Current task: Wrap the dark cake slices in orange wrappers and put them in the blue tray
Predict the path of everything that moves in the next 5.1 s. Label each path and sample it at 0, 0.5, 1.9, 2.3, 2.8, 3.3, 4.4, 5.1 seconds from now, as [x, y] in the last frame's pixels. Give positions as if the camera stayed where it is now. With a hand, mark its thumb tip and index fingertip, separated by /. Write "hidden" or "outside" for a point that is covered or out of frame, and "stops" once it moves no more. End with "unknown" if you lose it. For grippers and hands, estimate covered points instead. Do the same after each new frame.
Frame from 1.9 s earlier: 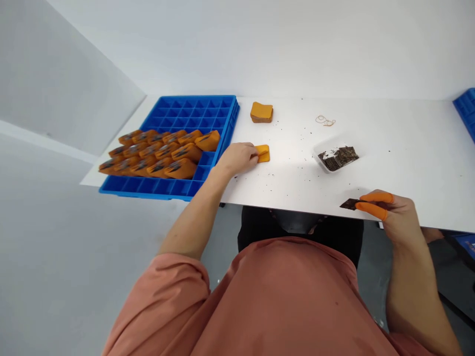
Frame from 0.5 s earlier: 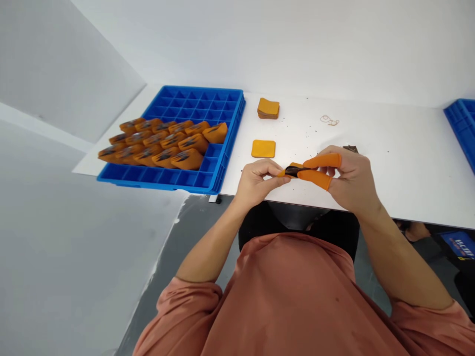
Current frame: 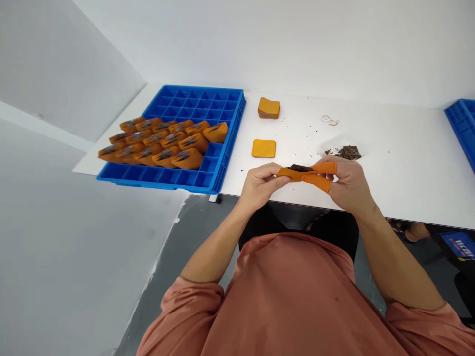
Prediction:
orange wrapper: [292, 175] [296, 173] [217, 132] stops
orange wrapper: [263, 148] [263, 148] [263, 148] [263, 148] [263, 148] [263, 148] [266, 148] [288, 161]
dark cake slice: hidden hidden hidden hidden hidden [346, 152] [354, 163] [314, 165]
left hand: [292, 178]/[287, 177] [287, 173]/[284, 174] [212, 130]/[214, 132] [219, 130]/[217, 122] [254, 158]/[249, 135] [261, 174]/[260, 160] [262, 150]/[263, 153] [290, 169]/[272, 173]
right hand: [304, 175]/[302, 176] [308, 175]/[303, 174] [321, 180]/[320, 177] [323, 181]/[322, 179] [356, 148]/[353, 144] [350, 158]/[347, 149] [356, 167]/[363, 162] [317, 169]/[327, 161]

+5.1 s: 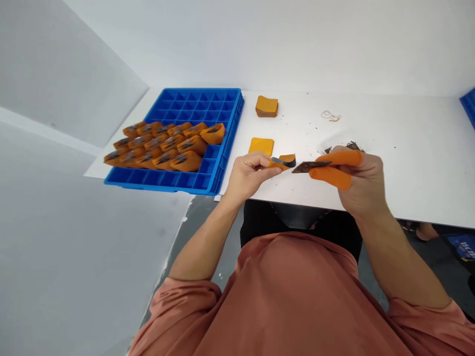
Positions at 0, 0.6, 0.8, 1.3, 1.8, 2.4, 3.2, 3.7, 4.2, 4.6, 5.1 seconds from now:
orange wrapper: [283, 162] [284, 172] [284, 173] [278, 176] [286, 175] [283, 185] [210, 135] stops
dark cake slice: [306, 167] [297, 163] [292, 164] [290, 160] [292, 168] hidden hidden hidden hidden hidden hidden
left hand: [284, 170]/[268, 175] [292, 177]/[279, 181] [292, 178]/[281, 180] [284, 175]/[282, 173] [282, 174]/[278, 173] [285, 187]/[286, 183] [205, 132]/[210, 133] [204, 133]/[210, 137] [210, 129]/[216, 137] [210, 130]/[216, 136] [208, 134]/[214, 135]
right hand: [309, 171]/[319, 162] [299, 166]/[306, 164] [294, 168]/[300, 165] [291, 176]/[297, 173] [302, 173]/[299, 172] [298, 183]/[293, 182] [311, 186]/[312, 184] [308, 186]/[308, 185] [312, 187]/[311, 187] [313, 188]/[311, 189] [313, 190]/[313, 189]

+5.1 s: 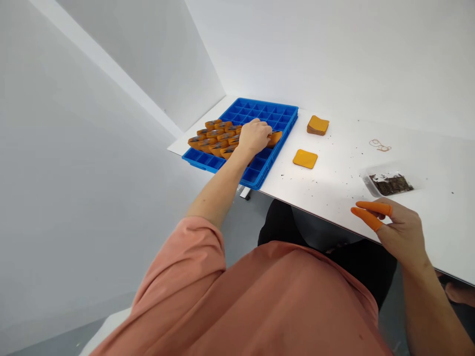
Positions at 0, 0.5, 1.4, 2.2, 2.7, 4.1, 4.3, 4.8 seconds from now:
dark cake slice: hidden hidden hidden hidden hidden [401, 181] [415, 200] [405, 228]
left hand: [266, 138]/[269, 140] [284, 148]/[279, 130] [288, 152]/[279, 127] [330, 212]/[324, 202] unknown
right hand: [357, 208]/[356, 207] [356, 208]/[356, 207] [355, 210]/[355, 208] [367, 217]/[368, 216] [374, 218]/[376, 217] [409, 183]/[410, 182] [422, 197]/[423, 200] [416, 230]/[417, 228]

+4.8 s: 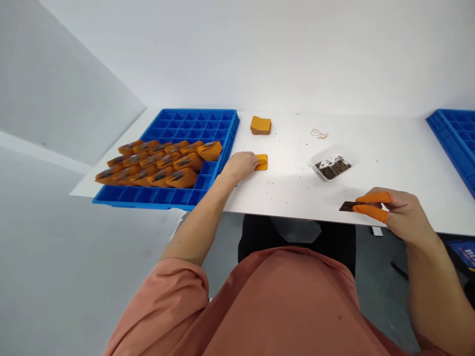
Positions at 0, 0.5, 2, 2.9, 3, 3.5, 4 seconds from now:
orange wrapper: [260, 161] [260, 161] [310, 144] [313, 145] [314, 144] [313, 141] [312, 146]
dark cake slice: [348, 207] [339, 194] [331, 132] [318, 142] [317, 142] [316, 140] hidden
left hand: [257, 162]/[256, 168] [257, 169]/[258, 174] [310, 148]/[294, 153] [313, 152]/[305, 155] [311, 150]/[305, 152] [306, 144]/[305, 145] [311, 149]/[310, 148]
right hand: [355, 207]/[356, 204] [345, 194]/[349, 191] [336, 132]/[340, 132] [323, 144]/[323, 142] [324, 146]/[325, 136] [323, 146]/[323, 142] [320, 148]/[317, 148]

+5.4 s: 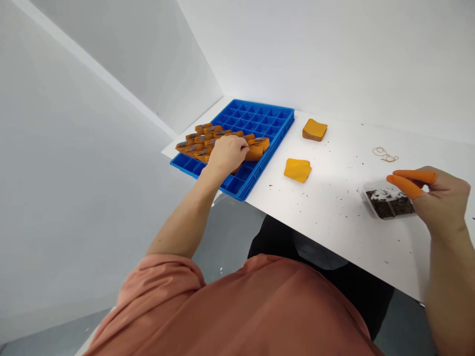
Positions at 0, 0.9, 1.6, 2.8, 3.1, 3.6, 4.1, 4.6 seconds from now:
orange wrapper: [298, 170] [298, 170] [298, 170] [298, 169] [302, 166] [305, 169] [317, 202] [316, 205]
dark cake slice: hidden hidden [396, 203] [427, 199] [421, 202] [417, 200] [338, 210] [325, 207]
clear plastic tub of cake slices: [389, 200] [389, 200] [389, 200] [405, 203] [401, 206] stops
left hand: [246, 147]/[248, 152] [255, 158]/[257, 157] [278, 191]/[283, 188] [298, 179]/[297, 171] [297, 171]/[295, 175] [304, 177]/[288, 178] [324, 213]/[302, 210] [324, 217]/[305, 213]
right hand: [391, 180]/[394, 176] [410, 175]/[416, 168] [406, 210]/[396, 203] [425, 199]/[429, 193] [423, 203]/[424, 197] [424, 203]/[438, 199] [343, 214]/[351, 209] [328, 213]/[335, 203]

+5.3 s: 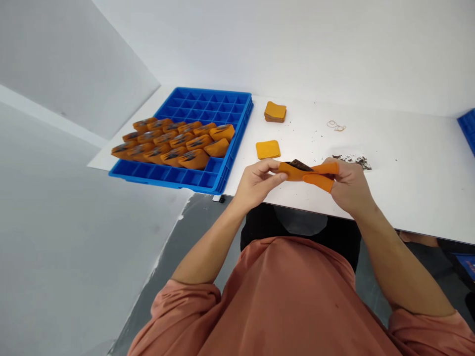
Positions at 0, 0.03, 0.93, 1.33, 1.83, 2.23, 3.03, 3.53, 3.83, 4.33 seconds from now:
orange wrapper: [293, 173] [293, 173] [295, 183] [218, 145] stops
dark cake slice: hidden hidden hidden hidden hidden hidden hidden [367, 165] [370, 163] [360, 157]
left hand: [290, 176]/[285, 174] [289, 175]/[284, 172] [293, 186]/[292, 186] [210, 143]/[215, 146] [210, 142]/[215, 144] [229, 154]/[220, 137] [251, 177]/[256, 158] [269, 163]/[267, 159] [273, 157]/[269, 153] [270, 150]/[267, 154]
right hand: [302, 177]/[306, 176] [302, 177]/[306, 176] [305, 183]/[299, 182] [308, 185]/[306, 183] [315, 184]/[314, 183] [341, 171]/[343, 167] [354, 170]/[348, 164] [362, 167]/[368, 163] [362, 164]/[367, 157] [356, 156]/[353, 152]

